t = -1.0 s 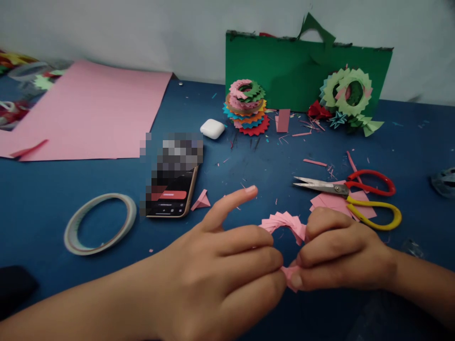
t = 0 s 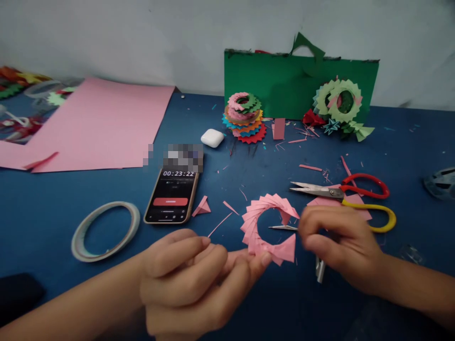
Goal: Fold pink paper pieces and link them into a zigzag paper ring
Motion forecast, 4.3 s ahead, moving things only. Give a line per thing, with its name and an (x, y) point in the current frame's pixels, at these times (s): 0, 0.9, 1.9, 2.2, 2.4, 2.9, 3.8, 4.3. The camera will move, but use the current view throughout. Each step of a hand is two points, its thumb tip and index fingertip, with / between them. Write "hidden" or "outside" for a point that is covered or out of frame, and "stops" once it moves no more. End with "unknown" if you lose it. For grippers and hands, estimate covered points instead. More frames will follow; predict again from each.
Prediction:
pink zigzag paper ring: (269, 228) (288, 220) (286, 219) (276, 208) (272, 203) (273, 206) (262, 196) (274, 204)
left hand: (239, 248)/(250, 276) (263, 265)/(266, 268) (272, 240)/(267, 240) (265, 230)/(258, 229) (264, 225)/(257, 225) (265, 225)/(258, 228) (259, 207)/(265, 206) (272, 217)/(276, 221)
right hand: (296, 240)/(306, 254) (288, 247)/(284, 246) (279, 240)/(276, 250) (284, 229)/(275, 234) (285, 222)/(281, 230) (280, 231)/(279, 218) (281, 219)/(277, 212) (280, 226)/(275, 234)

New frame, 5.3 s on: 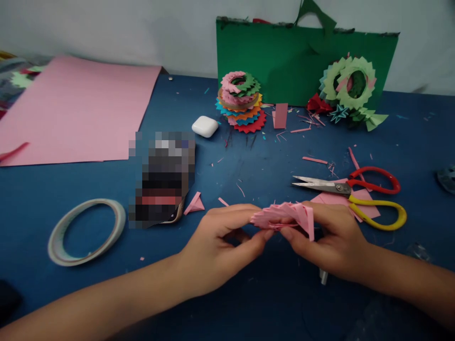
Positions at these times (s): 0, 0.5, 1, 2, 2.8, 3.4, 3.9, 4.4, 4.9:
pink zigzag paper ring: (284, 218) (289, 222) (289, 224) (271, 246) (250, 191) (269, 195) (257, 196) stops
small folded pink paper piece: hidden hidden hidden hidden (277, 220) (280, 217) (283, 239) (275, 248) (275, 253)
left hand: (270, 236)/(283, 228) (268, 241)/(284, 236) (268, 239)/(284, 240) (268, 237)/(286, 230) (262, 209)/(263, 202) (265, 221)/(263, 214) (263, 243)/(271, 247) (259, 265)/(273, 259) (257, 276)/(272, 269)
right hand: (285, 233)/(277, 234) (285, 233)/(278, 238) (283, 235)/(282, 244) (299, 241)/(289, 238) (284, 221)/(283, 221) (296, 229)/(282, 230) (308, 253)/(291, 260) (310, 272)/(289, 270) (307, 281)/(290, 277)

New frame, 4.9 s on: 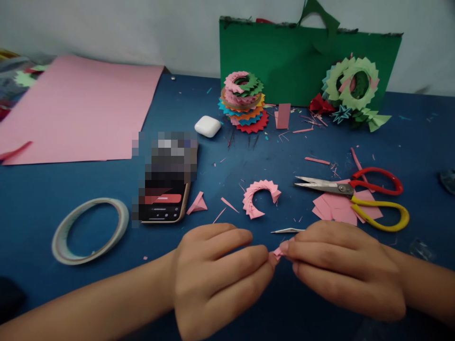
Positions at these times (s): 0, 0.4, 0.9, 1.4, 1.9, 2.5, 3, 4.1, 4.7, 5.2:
pink zigzag paper ring: (260, 197) (260, 197) (260, 197) (260, 197) (260, 197) (260, 197) (260, 197) (260, 197) (260, 198) (258, 208)
small folded pink paper piece: (279, 253) (279, 252) (281, 248) (280, 245) (285, 245) (281, 249) (281, 245) (296, 231) (296, 202) (290, 214)
left hand: (262, 276)/(276, 269) (265, 268)/(276, 267) (263, 247)/(279, 255) (273, 236)/(281, 243) (273, 245)/(280, 252) (271, 248)/(280, 258) (269, 249)/(274, 250) (268, 229)/(274, 240) (261, 213)/(268, 187) (262, 219)/(270, 188)
right hand: (311, 282)/(293, 277) (314, 275)/(292, 275) (298, 262)/(293, 270) (304, 255)/(297, 259) (314, 279)/(303, 282) (306, 257)/(295, 266) (294, 250)/(288, 254) (288, 244)/(290, 234) (292, 210)/(292, 200) (282, 220)/(285, 214)

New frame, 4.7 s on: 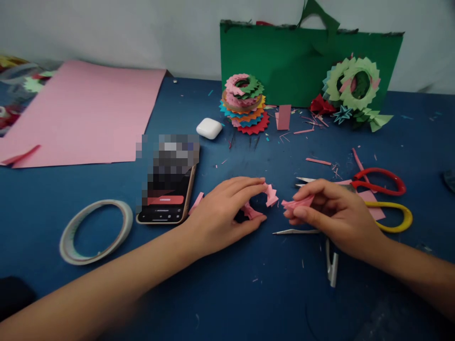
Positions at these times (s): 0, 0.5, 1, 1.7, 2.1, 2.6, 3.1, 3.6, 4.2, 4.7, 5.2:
pink zigzag paper ring: (262, 199) (259, 209) (266, 201) (278, 209) (283, 220) (283, 224) (282, 218) (284, 217) (283, 237) (276, 220) (264, 201)
small folded pink paper piece: (297, 204) (291, 215) (290, 213) (289, 226) hidden hidden hidden hidden hidden hidden hidden
left hand: (262, 214)/(269, 188) (263, 220)/(271, 190) (267, 230)/(274, 203) (264, 233)/(283, 224) (253, 242)/(287, 252) (256, 249)/(291, 262) (254, 244)/(290, 251) (262, 245)/(282, 219) (272, 242)/(278, 231) (277, 233)/(275, 222) (264, 212)/(259, 200)
right hand: (293, 211)/(293, 201) (284, 221)/(286, 215) (285, 218)/(287, 213) (280, 240)/(286, 229) (282, 239)/(286, 237) (279, 242)/(285, 235) (280, 247)/(289, 225) (280, 241)/(297, 236) (289, 249)/(291, 253) (283, 232)/(297, 241) (338, 205)/(333, 196)

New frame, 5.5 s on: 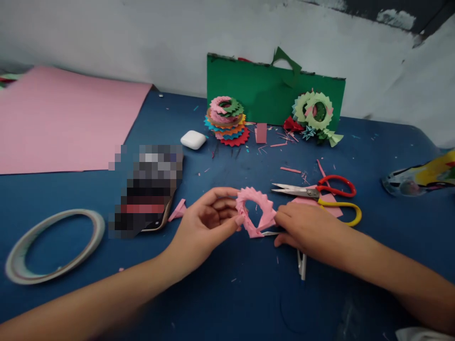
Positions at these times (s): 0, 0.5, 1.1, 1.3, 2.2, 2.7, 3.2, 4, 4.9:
pink zigzag paper ring: (255, 211) (262, 210) (263, 217) (264, 218) (262, 212) (263, 212) (255, 201) (263, 210) (260, 207)
metal drawing compass: (300, 254) (273, 239) (263, 235) (262, 234) (272, 285) (268, 278) (277, 267) (286, 253) (286, 253)
left hand: (246, 216)/(240, 196) (247, 216)/(242, 202) (247, 226)/(239, 212) (246, 228)/(241, 213) (247, 226)/(239, 212) (247, 223)/(238, 210) (242, 214)/(229, 203) (250, 228)/(243, 221) (248, 224)/(247, 219)
right hand: (281, 240)/(285, 230) (296, 271)/(272, 251) (291, 256)/(265, 245) (289, 253)/(265, 243) (291, 248)/(264, 240) (285, 246)/(260, 235) unknown

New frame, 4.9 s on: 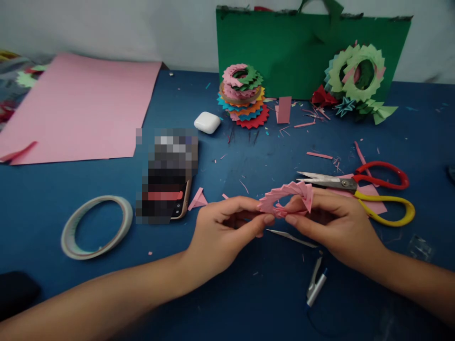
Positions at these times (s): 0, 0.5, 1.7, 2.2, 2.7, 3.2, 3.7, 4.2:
pink zigzag paper ring: (286, 201) (289, 204) (264, 221) (269, 216) (269, 218) (266, 216) (267, 217) (268, 220)
left hand: (271, 219)/(270, 214) (273, 226)/(272, 219) (277, 233)/(282, 223) (283, 235)/(286, 220) (279, 234)/(286, 221) (280, 235)/(280, 220) (280, 232)/(278, 225) (276, 233)/(274, 232)
right hand: (287, 217)/(283, 217) (282, 223)/(285, 222) (282, 230)/(278, 211) (286, 230)/(281, 212) (285, 235)/(282, 213) (288, 224)/(286, 212) (288, 226)/(290, 212) (291, 226)/(292, 221)

